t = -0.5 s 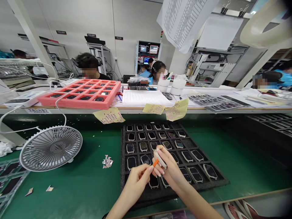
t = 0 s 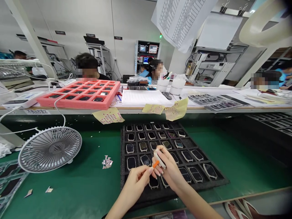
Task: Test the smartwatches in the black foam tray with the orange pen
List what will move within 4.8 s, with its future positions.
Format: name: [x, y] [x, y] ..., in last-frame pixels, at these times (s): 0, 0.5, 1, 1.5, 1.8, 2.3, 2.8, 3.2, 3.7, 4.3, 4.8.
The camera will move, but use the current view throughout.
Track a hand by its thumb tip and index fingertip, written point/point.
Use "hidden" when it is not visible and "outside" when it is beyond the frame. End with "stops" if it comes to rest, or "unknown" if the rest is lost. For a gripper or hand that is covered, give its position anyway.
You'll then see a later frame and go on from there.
orange pen: [155, 165] [155, 164] [139, 161] [104, 163] [112, 161] [153, 162] [154, 163] [152, 164] [151, 162] [113, 158] [108, 158]
silver smartwatch: [159, 159] [159, 159] [159, 157] [188, 142] stops
silver smartwatch: [178, 144] [178, 144] [178, 144] [178, 144] [178, 143] [160, 158] [160, 159] [158, 160] [157, 160] [176, 140] [177, 142]
left hand: [154, 167]/[155, 180] [154, 166]/[156, 179] [143, 159]/[140, 170] [108, 161]/[105, 161] [117, 159]/[116, 160] [152, 164]/[155, 175] [153, 165]/[156, 177] [152, 165]/[154, 177] [151, 163]/[152, 174] [121, 156]/[116, 166] [114, 156]/[113, 161]
right hand: [157, 150]/[157, 153] [156, 150]/[156, 154] [161, 148]/[159, 148] [185, 140]/[185, 141] [174, 141]/[179, 144] [158, 148]/[157, 149] [156, 149]/[156, 152] [154, 151]/[154, 154] [152, 149]/[154, 155] [171, 137]/[170, 138] [180, 146]/[177, 138]

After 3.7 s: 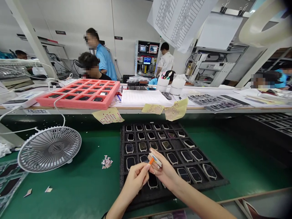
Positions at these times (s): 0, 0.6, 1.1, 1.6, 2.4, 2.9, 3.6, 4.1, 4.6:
orange pen: [151, 162] [112, 158] [108, 159] [112, 152] [144, 152] [143, 153] [135, 150] [108, 152] [138, 148]
silver smartwatch: [156, 160] [175, 140] [177, 143] stops
silver smartwatch: [167, 145] [167, 145] [167, 145] [166, 145] [143, 145] [143, 145] [142, 149] [162, 143] [165, 144]
silver smartwatch: [154, 145] [154, 145] [154, 145] [154, 145] [154, 145] [154, 145] [154, 145] [154, 145] [148, 146]
left hand: [150, 163]/[151, 174] [120, 157]/[115, 166] [113, 157]/[113, 161] [116, 152]/[117, 155] [143, 152]/[145, 163] [143, 152]/[144, 164] [143, 150]/[139, 159] [114, 152]/[107, 159] [137, 149]/[139, 155]
right hand: [152, 150]/[153, 155] [171, 138]/[170, 138] [180, 146]/[177, 138] [168, 140]/[169, 142] [145, 141]/[146, 145] [144, 142]/[146, 145] [142, 146]/[141, 145] [159, 141]/[160, 143] [147, 138]/[147, 138]

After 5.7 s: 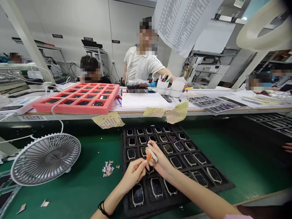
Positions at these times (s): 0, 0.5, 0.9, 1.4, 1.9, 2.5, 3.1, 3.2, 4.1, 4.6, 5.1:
orange pen: [148, 159] [143, 155] [117, 150] [115, 149] [139, 153] [139, 153] [139, 155] [139, 155] [120, 150] [112, 146] [109, 159]
silver smartwatch: [153, 155] [149, 153] [159, 143] hidden hidden [157, 150] stops
silver smartwatch: [143, 151] [143, 151] [143, 151] [145, 151] [144, 147] [144, 149] [143, 151] [143, 152] [129, 154] [144, 145] [141, 149]
left hand: [147, 161]/[148, 170] [148, 156]/[143, 163] [123, 154]/[117, 160] [120, 150]/[116, 156] [139, 154]/[139, 163] [139, 154]/[139, 163] [139, 156]/[139, 165] [138, 156]/[140, 165] [129, 151]/[125, 159] [119, 148]/[117, 156] [114, 159]/[108, 167]
right hand: [148, 146]/[148, 145] [145, 147]/[145, 146] [155, 139]/[155, 139] [146, 147]/[149, 149] [142, 141]/[141, 143] [141, 141]/[142, 145] [140, 143]/[141, 148] [139, 144]/[141, 150] [138, 145]/[138, 144] [140, 144]/[139, 144] [137, 151]/[136, 150]

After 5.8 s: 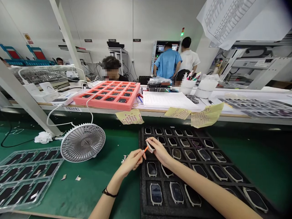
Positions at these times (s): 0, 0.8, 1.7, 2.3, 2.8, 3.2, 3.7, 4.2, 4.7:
orange pen: [145, 150] [145, 149] [142, 145] [130, 150] [134, 149] [147, 155] [167, 171] [194, 176] [194, 178]
silver smartwatch: [219, 173] [219, 173] [219, 173] [219, 173] [219, 173] [217, 169] [214, 163] [202, 174] [202, 176]
left hand: [145, 149]/[144, 158] [145, 149]/[144, 158] [146, 147]/[143, 154] [134, 151]/[127, 156] [140, 152]/[135, 155] [152, 158]/[148, 161] [173, 172]/[172, 178] [194, 178]/[192, 193] [196, 179]/[194, 195]
right hand: [148, 139]/[147, 142] [148, 139]/[148, 142] [147, 142]/[145, 143] [160, 152]/[158, 145] [212, 163]/[218, 170] [207, 155]/[201, 148] [213, 160]/[206, 160] [196, 160]/[192, 168] [198, 162]/[188, 164]

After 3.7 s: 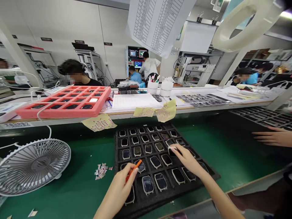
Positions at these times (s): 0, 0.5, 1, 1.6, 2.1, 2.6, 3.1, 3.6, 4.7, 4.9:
orange pen: [134, 170] [154, 167] [154, 168] [132, 164] [96, 170] [93, 171] [92, 173] [96, 172] [153, 169] [154, 170]
silver smartwatch: [172, 150] [159, 163] [158, 164] [156, 162] [175, 153] [175, 155] stops
silver smartwatch: [189, 153] [189, 153] [189, 153] [189, 153] [189, 153] [189, 153] [189, 153] [190, 150] [157, 164] [157, 166]
left hand: [138, 169]/[140, 174] [154, 168]/[154, 183] [153, 169]/[155, 183] [138, 162]/[133, 173] [101, 169]/[95, 179] [100, 169]/[96, 178] [99, 172]/[95, 181] [103, 170]/[101, 176] [153, 171]/[155, 185] [154, 171]/[155, 187]
right hand: [171, 148]/[168, 149] [155, 152]/[153, 160] [155, 154]/[150, 158] [156, 152]/[156, 157] [171, 149]/[172, 150] [211, 163]/[201, 155] [213, 158]/[201, 148] [192, 152]/[191, 150] [155, 155]/[154, 158] [154, 157]/[152, 161]

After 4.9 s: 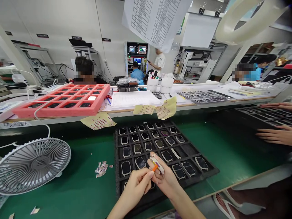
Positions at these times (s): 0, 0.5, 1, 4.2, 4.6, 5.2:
orange pen: [154, 168] [143, 167] [98, 167] [72, 181] stops
silver smartwatch: [157, 165] [152, 165] [189, 147] [194, 154] stops
stack of silver smartwatches: hidden hidden hidden [171, 155] [166, 156] [143, 179]
left hand: [154, 170]/[155, 186] [148, 164]/[145, 174] [100, 165]/[100, 172] [171, 160]/[173, 152] [167, 162]/[170, 148] [133, 188]/[131, 165]
right hand: [154, 156]/[152, 159] [154, 156]/[152, 156] [187, 143]/[186, 144] unknown

